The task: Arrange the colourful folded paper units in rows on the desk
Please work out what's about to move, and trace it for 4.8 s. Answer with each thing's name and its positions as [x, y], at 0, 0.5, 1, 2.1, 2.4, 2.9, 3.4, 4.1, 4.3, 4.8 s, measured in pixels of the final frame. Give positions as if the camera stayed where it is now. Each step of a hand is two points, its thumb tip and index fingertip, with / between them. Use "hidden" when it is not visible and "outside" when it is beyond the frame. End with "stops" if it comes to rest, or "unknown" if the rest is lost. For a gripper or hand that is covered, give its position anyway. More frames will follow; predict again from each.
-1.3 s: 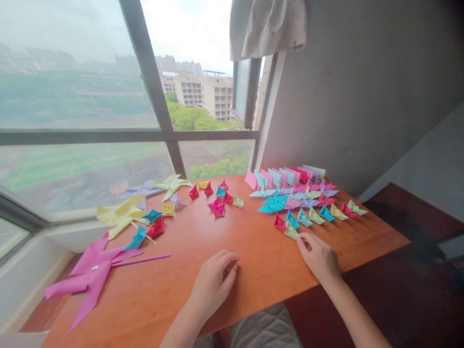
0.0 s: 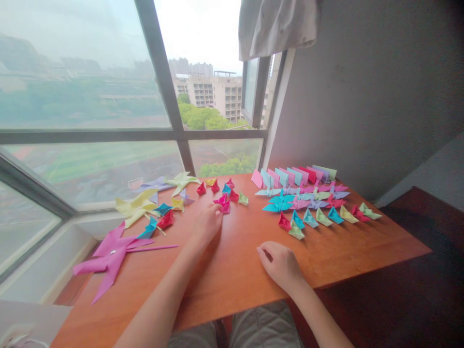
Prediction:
magenta paper boat: [223, 207] [235, 230] [247, 252] [309, 231] stops
magenta paper boat: [225, 199] [225, 199] [225, 199] [225, 199] [225, 199] [225, 199] [225, 199] [229, 215] [236, 238] [245, 255]
left hand: [221, 213]/[224, 210] [224, 231]/[230, 233] [229, 252]/[237, 244] [226, 250]/[231, 249] [226, 251]/[231, 249] [226, 251]/[232, 250] [216, 218]/[220, 213] [218, 218]/[223, 220] [222, 236]/[230, 237] [229, 254]/[238, 256]
right hand: [261, 249]/[262, 258] [262, 249]/[258, 246] [259, 257]/[256, 262] [317, 236]/[314, 232] [319, 235]/[316, 229] [267, 248]/[260, 246] [261, 251]/[254, 251] [263, 248]/[256, 248] [261, 250]/[255, 246] [258, 256]/[253, 252]

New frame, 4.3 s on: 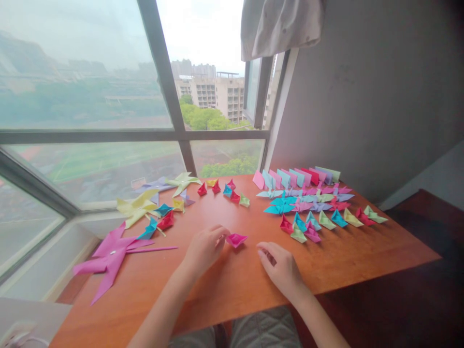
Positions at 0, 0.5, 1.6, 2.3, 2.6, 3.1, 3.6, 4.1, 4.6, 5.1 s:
magenta paper boat: [236, 241] [246, 258] [332, 237] [327, 232] stops
left hand: [223, 238]/[231, 239] [230, 257]/[239, 258] [230, 255]/[236, 253] stops
right hand: [262, 253]/[256, 249] [259, 259]/[254, 255] [344, 246]/[342, 242] [337, 240]/[334, 236] [338, 240]/[336, 235] [320, 246]/[313, 240] [323, 245]/[317, 242] [335, 244]/[331, 242] [335, 243]/[334, 242] [337, 240]/[335, 235]

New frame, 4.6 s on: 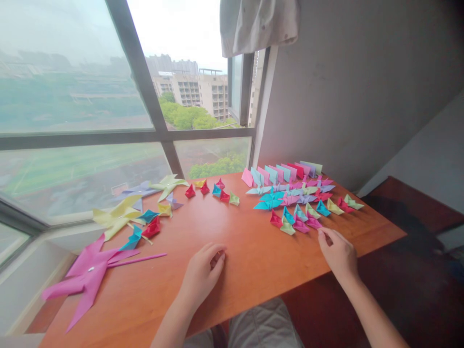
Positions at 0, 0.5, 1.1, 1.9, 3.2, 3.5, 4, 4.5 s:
light green paper boat: [234, 200] [234, 200] [234, 200] [234, 200] [232, 261] [245, 257] [335, 222] [326, 221]
left hand: [222, 256]/[228, 254] [222, 256]/[228, 254] [223, 256]/[228, 254] [229, 223]/[233, 218] [218, 259]/[224, 260] stops
right hand: [321, 233]/[319, 231] [322, 229]/[320, 225] [320, 229]/[318, 225] [262, 246]/[254, 243] [250, 261]/[244, 260] [263, 257]/[258, 258] [349, 231]/[348, 229] [337, 228]/[335, 225]

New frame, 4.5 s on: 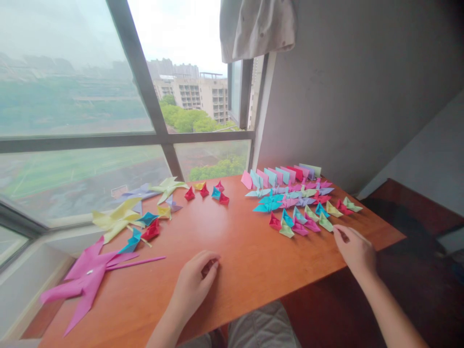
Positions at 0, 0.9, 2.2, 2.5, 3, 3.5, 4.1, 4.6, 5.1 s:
red paper boat: [224, 199] [224, 199] [224, 199] [225, 201] [230, 211] [231, 252] [234, 259] [271, 237] [345, 223]
left hand: [216, 263]/[221, 263] [216, 264]/[221, 264] [208, 224]/[211, 219] [229, 207]/[227, 206] [222, 218]/[226, 220] [216, 247]/[224, 251] [212, 243]/[217, 240] stops
right hand: [336, 231]/[334, 228] [334, 229]/[332, 226] [258, 251]/[250, 248] [259, 249]/[251, 247] [259, 248]/[252, 248] [256, 252]/[249, 244] [249, 262]/[242, 254] [286, 246]/[280, 244] [357, 231]/[355, 228]

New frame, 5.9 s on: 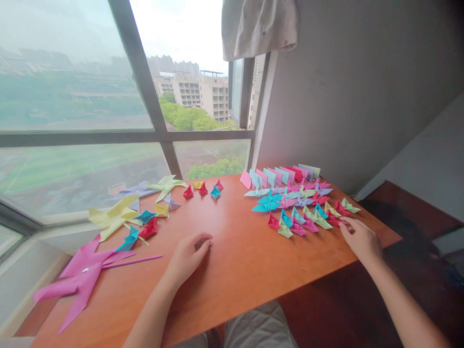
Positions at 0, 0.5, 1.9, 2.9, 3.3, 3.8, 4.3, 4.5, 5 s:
blue paper boat: [215, 192] [215, 192] [225, 222] [228, 259] [245, 243] [355, 222] [346, 219] stops
left hand: [209, 243]/[213, 241] [209, 243]/[214, 241] [212, 223]/[220, 223] [206, 257]/[212, 248] [205, 257]/[211, 252] [205, 257]/[211, 250] [206, 257]/[211, 252] stops
right hand: [343, 225]/[340, 221] [289, 231]/[284, 226] [251, 246]/[244, 243] [245, 259]/[238, 260] [262, 250]/[257, 252] [369, 235]/[368, 231] [357, 228]/[355, 225] [354, 226]/[352, 222] [354, 225]/[352, 220]

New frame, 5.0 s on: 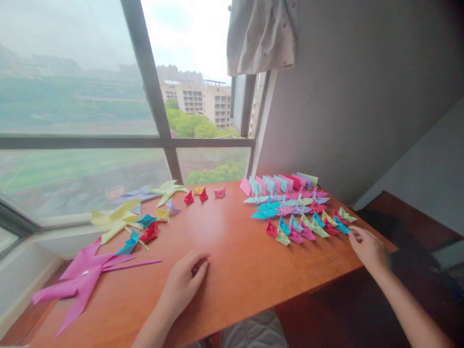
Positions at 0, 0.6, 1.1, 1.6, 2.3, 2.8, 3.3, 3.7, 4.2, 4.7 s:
pink paper boat: [220, 193] [220, 193] [220, 193] [221, 193] [221, 208] [237, 251] [234, 253] [301, 234] [362, 229] [355, 226]
left hand: [207, 263]/[212, 260] [206, 261]/[211, 258] [210, 215]/[214, 209] [220, 197]/[218, 192] [213, 210]/[214, 213] [223, 247]/[229, 250] [220, 248]/[229, 248] [213, 242]/[220, 241] [215, 247]/[222, 246] [217, 246]/[222, 244]
right hand: [351, 234]/[349, 229] [268, 242]/[262, 238] [249, 248]/[243, 246] [250, 247]/[243, 247] [251, 242]/[246, 240] [249, 245]/[244, 243] [245, 253]/[239, 255] [312, 243]/[308, 238] [368, 230]/[371, 234] [360, 224]/[359, 231]

